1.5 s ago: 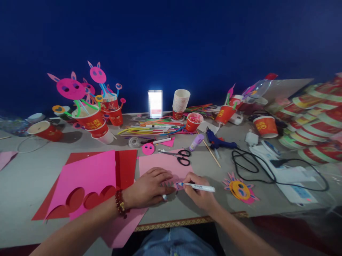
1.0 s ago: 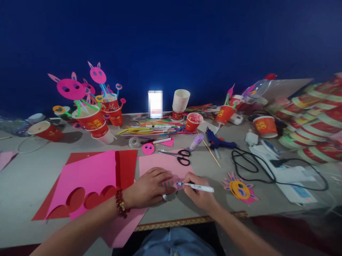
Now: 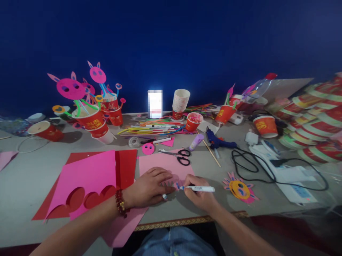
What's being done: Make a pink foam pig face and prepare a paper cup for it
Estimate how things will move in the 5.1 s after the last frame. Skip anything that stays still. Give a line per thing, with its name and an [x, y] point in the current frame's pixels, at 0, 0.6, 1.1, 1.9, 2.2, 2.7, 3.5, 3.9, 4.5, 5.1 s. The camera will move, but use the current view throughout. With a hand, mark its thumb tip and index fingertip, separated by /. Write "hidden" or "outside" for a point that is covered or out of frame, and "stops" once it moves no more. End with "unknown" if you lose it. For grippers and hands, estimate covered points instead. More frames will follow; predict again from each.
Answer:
right hand: [186, 186]/[189, 192] [186, 183]/[188, 189] [186, 185]/[188, 191] [191, 181]/[192, 188] stops

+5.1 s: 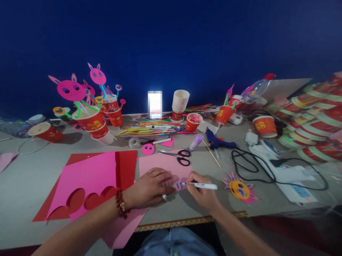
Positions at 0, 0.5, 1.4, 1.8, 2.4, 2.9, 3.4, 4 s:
right hand: [189, 182]/[190, 189] [190, 184]/[192, 190] [189, 185]/[192, 192] [189, 182]/[191, 189] [189, 183]/[191, 190] [189, 183]/[192, 191] [188, 181]/[190, 188] [191, 178]/[193, 182]

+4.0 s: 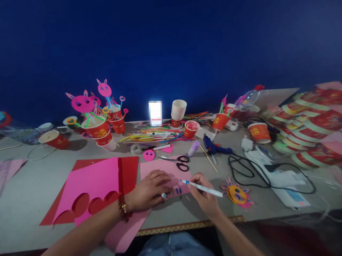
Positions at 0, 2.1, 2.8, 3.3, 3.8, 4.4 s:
white marker with blue tip: [203, 188] [193, 190] [159, 145] [162, 148] stops
small white marker cap: [164, 196] [170, 188] hidden hidden hidden hidden
black-handled scissors: [177, 161] [177, 161] [177, 161] [176, 163] [196, 183] [199, 183]
left hand: [167, 198]/[173, 192] [167, 182]/[165, 182] [154, 162]/[154, 157] [163, 203]/[165, 188] [161, 192]/[162, 192] [158, 191]/[161, 193]
right hand: [189, 183]/[191, 186] [173, 183]/[165, 186] [196, 185]/[191, 183] [186, 165]/[183, 163] [199, 189]/[198, 187] [192, 187]/[195, 182]

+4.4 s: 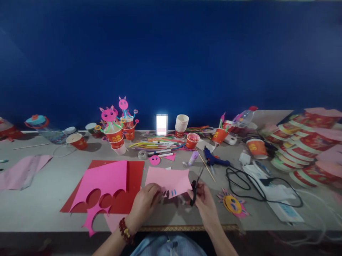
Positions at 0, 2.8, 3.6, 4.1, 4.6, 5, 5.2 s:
black-handled scissors: [196, 186] [176, 196] [173, 190] stops
light pink sheet with small leaf-shaped cutouts: [168, 181] [152, 168] stops
left hand: [161, 192]/[163, 194] [160, 186]/[161, 174] [159, 189]/[164, 179] [160, 190]/[163, 177] [155, 190]/[162, 176] stops
right hand: [189, 189]/[192, 186] [176, 204]/[174, 201] [172, 195]/[172, 198] stops

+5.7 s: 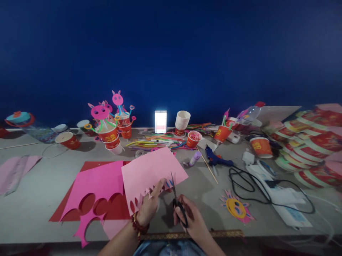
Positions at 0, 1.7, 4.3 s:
black-handled scissors: [176, 200] [181, 204] [187, 203]
right hand: [175, 204]/[178, 209] [180, 210]/[186, 215] [185, 213]/[196, 212]

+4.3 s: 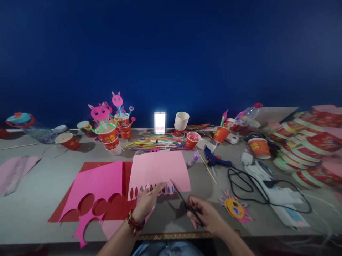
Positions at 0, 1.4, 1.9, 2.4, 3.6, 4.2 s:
right hand: [183, 213]/[194, 212] [182, 216]/[190, 215] [182, 217]/[191, 216] [181, 217]/[190, 216] [184, 215]/[182, 214] [183, 215]/[182, 215]

